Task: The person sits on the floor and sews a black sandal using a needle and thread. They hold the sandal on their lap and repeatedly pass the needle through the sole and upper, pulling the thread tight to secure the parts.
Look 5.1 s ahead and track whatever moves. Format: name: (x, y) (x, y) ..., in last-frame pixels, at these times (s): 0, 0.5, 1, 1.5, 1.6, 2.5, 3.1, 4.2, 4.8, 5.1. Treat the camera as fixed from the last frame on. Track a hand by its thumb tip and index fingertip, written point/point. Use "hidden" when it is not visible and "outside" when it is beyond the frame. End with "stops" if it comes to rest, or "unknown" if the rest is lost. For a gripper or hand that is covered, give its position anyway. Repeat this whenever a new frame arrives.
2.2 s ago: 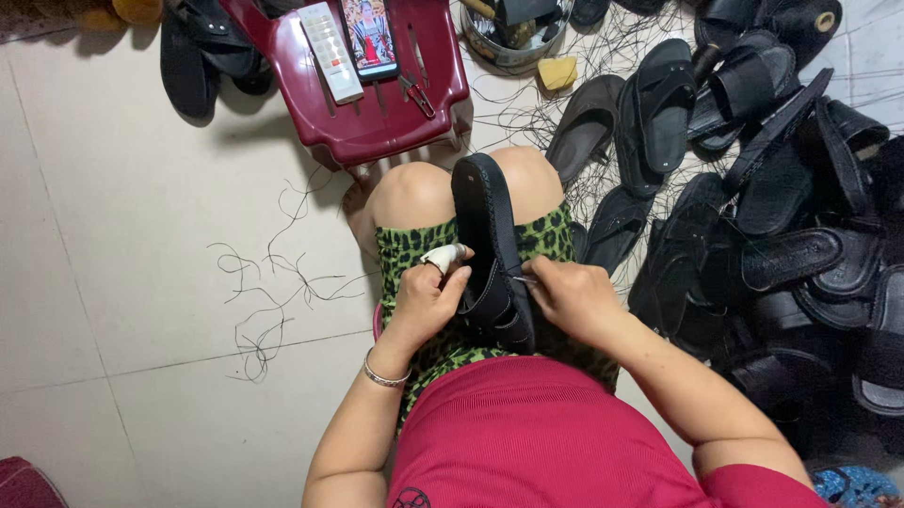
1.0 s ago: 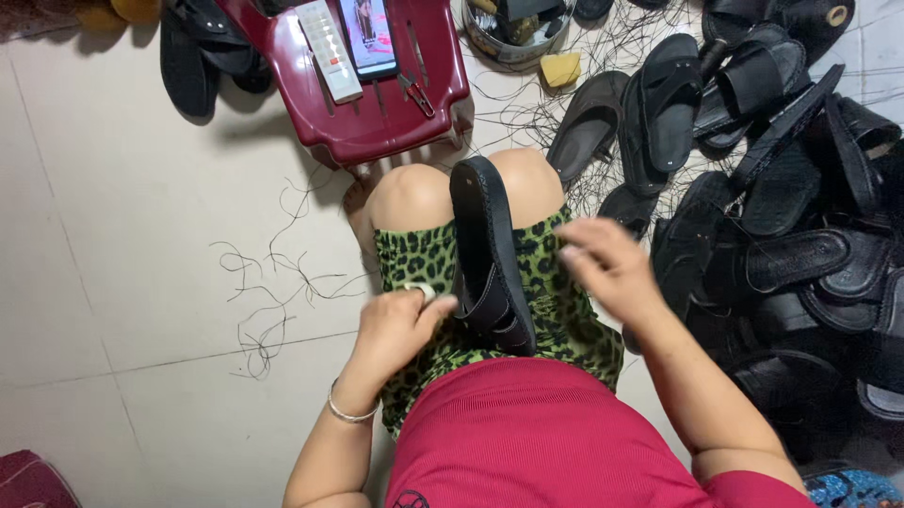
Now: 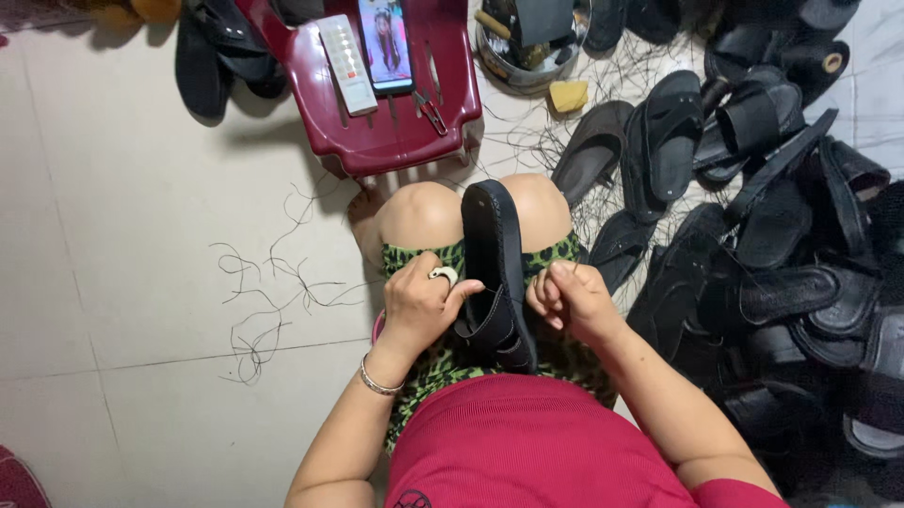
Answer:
left hand: (481, 283)/(435, 300) (483, 287)/(441, 310) (483, 287)/(440, 312) (483, 288)/(440, 312) (483, 288)/(440, 311) (483, 289)/(440, 312) (447, 286)/(449, 290) stops

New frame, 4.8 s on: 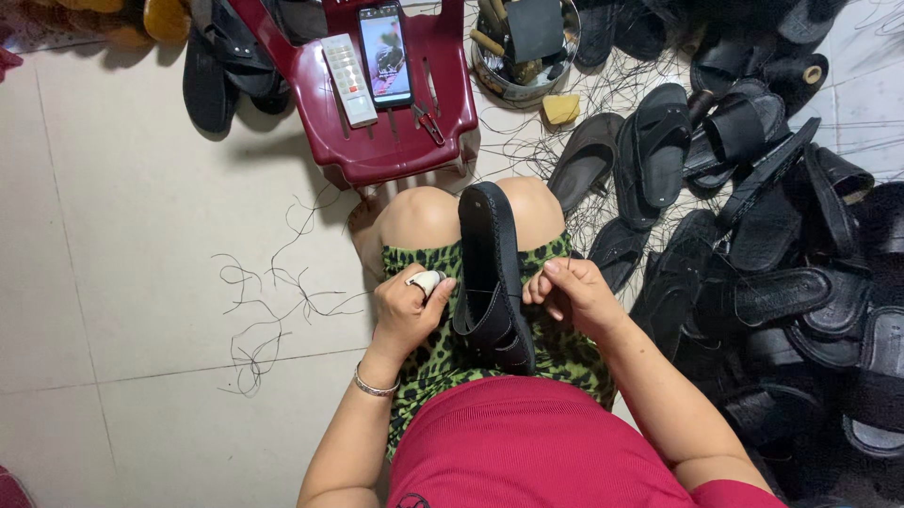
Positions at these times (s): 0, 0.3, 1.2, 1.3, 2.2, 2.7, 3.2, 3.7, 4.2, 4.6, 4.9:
sewing awl needle: hidden hidden (520, 296) (518, 296) (492, 283) (503, 291) (537, 295) (571, 300) (569, 302) (542, 308) hidden
left hand: (449, 280)/(433, 297) (449, 279)/(437, 293) (509, 328)/(477, 323) (511, 325)/(473, 328) (500, 309)/(492, 329) (482, 280)/(476, 287) (446, 283)/(448, 279) (417, 272)/(410, 257) (455, 290)/(451, 279) (460, 290)/(459, 281) (470, 294)/(471, 285)
right hand: (546, 262)/(542, 291) (546, 263)/(543, 290) (548, 308)/(528, 291) (546, 306)/(527, 291) (515, 288)/(521, 285) (523, 300)/(517, 272) (598, 317)/(575, 274) (542, 306)/(541, 303) (544, 301)/(541, 306) (553, 311)/(543, 298) (561, 272)/(561, 276)

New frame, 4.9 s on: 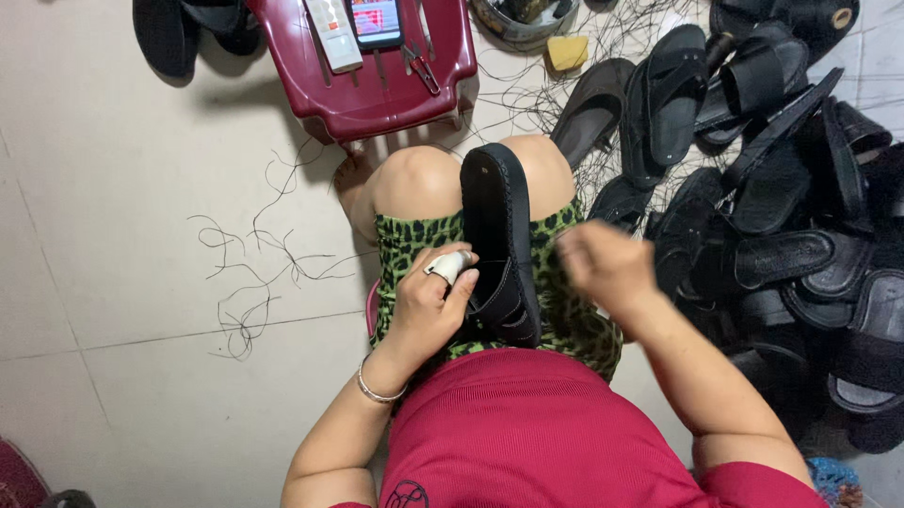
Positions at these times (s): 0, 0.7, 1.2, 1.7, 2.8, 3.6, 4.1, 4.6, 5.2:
sewing awl needle: hidden hidden hidden (518, 259) (512, 260) (559, 267) hidden hidden hidden
black thread: (492, 261) (499, 227) (419, 211) (488, 251) (493, 255) (536, 263) (487, 263) (432, 231) (490, 253)
left hand: (474, 269)/(474, 259) (477, 215)/(492, 212) (295, 131)/(326, 140) (516, 293)/(470, 298) (483, 270)/(487, 263) (482, 263)/(488, 253) (340, 218)/(351, 225) (275, 174)/(330, 179) (289, 183)/(277, 179)
right hand: (568, 241)/(568, 245) (544, 281)/(535, 251) (570, 212)/(569, 254) (562, 275)/(533, 260) (529, 271)/(525, 252) (567, 268)/(558, 255) (876, 170)/(866, 170) (547, 290)/(547, 293) (652, 206)/(662, 159)

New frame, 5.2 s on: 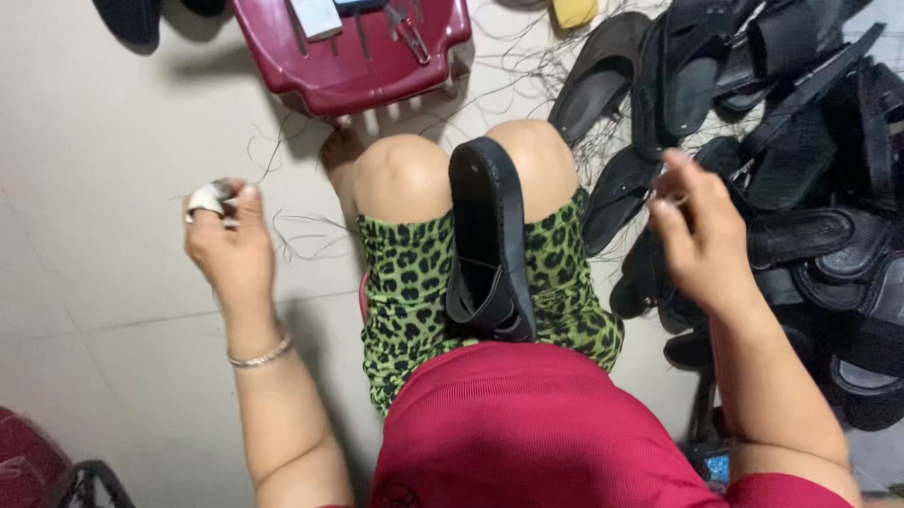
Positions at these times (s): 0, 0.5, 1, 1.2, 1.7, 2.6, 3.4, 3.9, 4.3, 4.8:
sewing awl needle: hidden (512, 263) (490, 256) (499, 262) (573, 259) hidden hidden hidden (521, 262) (513, 259)
black thread: (477, 262) hidden hidden hidden (533, 265) (535, 251) (397, 174) (389, 212) (475, 260) (472, 258)
left hand: (251, 190)/(237, 186) (514, 300)/(467, 306) (502, 288)/(486, 310) (496, 288)/(470, 299) (470, 268)/(471, 258) (458, 283)/(458, 264) (267, 93)/(301, 59) (534, 303)/(500, 304) (299, 232)/(295, 256) (522, 290)/(489, 307)
right hand: (657, 205)/(670, 152) (560, 275)/(521, 259) (528, 271)/(517, 255) (518, 271)/(513, 249) (609, 274)/(565, 235) (670, 163)/(670, 172) (553, 290)/(529, 306) (544, 293)/(533, 293) (563, 276)/(540, 252) (578, 275)/(529, 257)

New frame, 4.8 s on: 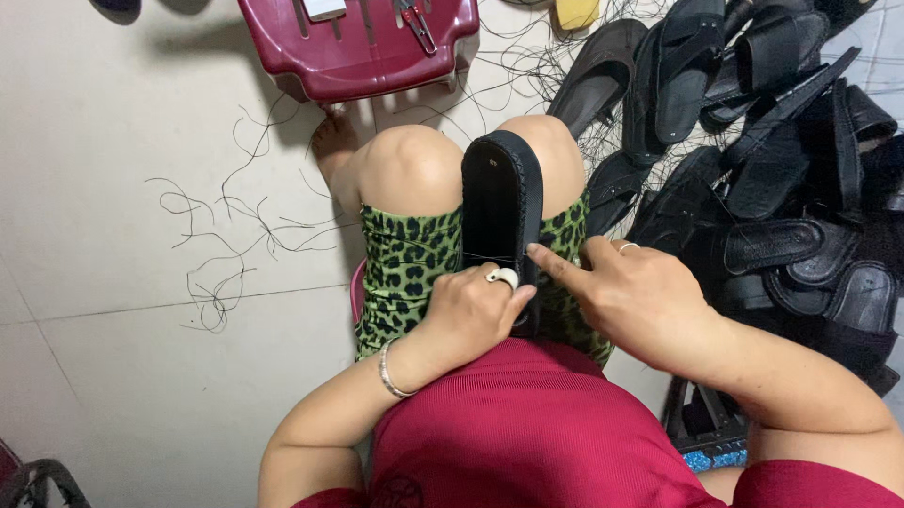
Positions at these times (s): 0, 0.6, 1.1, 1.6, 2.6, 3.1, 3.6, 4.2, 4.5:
sewing awl needle: (526, 260) (516, 258) (519, 258) (587, 267) hidden hidden hidden hidden hidden
black thread: (483, 257) (493, 257) (507, 256) (552, 266) (543, 259) (488, 265) (486, 248) (490, 268) (477, 256)
left hand: (532, 291)/(497, 307) (503, 283)/(490, 275) (513, 273)/(506, 266) (500, 272)/(478, 268) (470, 284)/(482, 244) (408, 275)/(429, 273) (250, 141)/(297, 147) (385, 262)/(398, 280) (275, 230)/(252, 228)
right hand: (589, 279)/(541, 259) (536, 270)/(534, 236) (556, 268)/(534, 233) (577, 278)/(563, 273) (596, 226)/(590, 227) (589, 241)/(592, 214) (601, 202)/(589, 248) (588, 262)/(569, 263) (556, 246)/(542, 252)

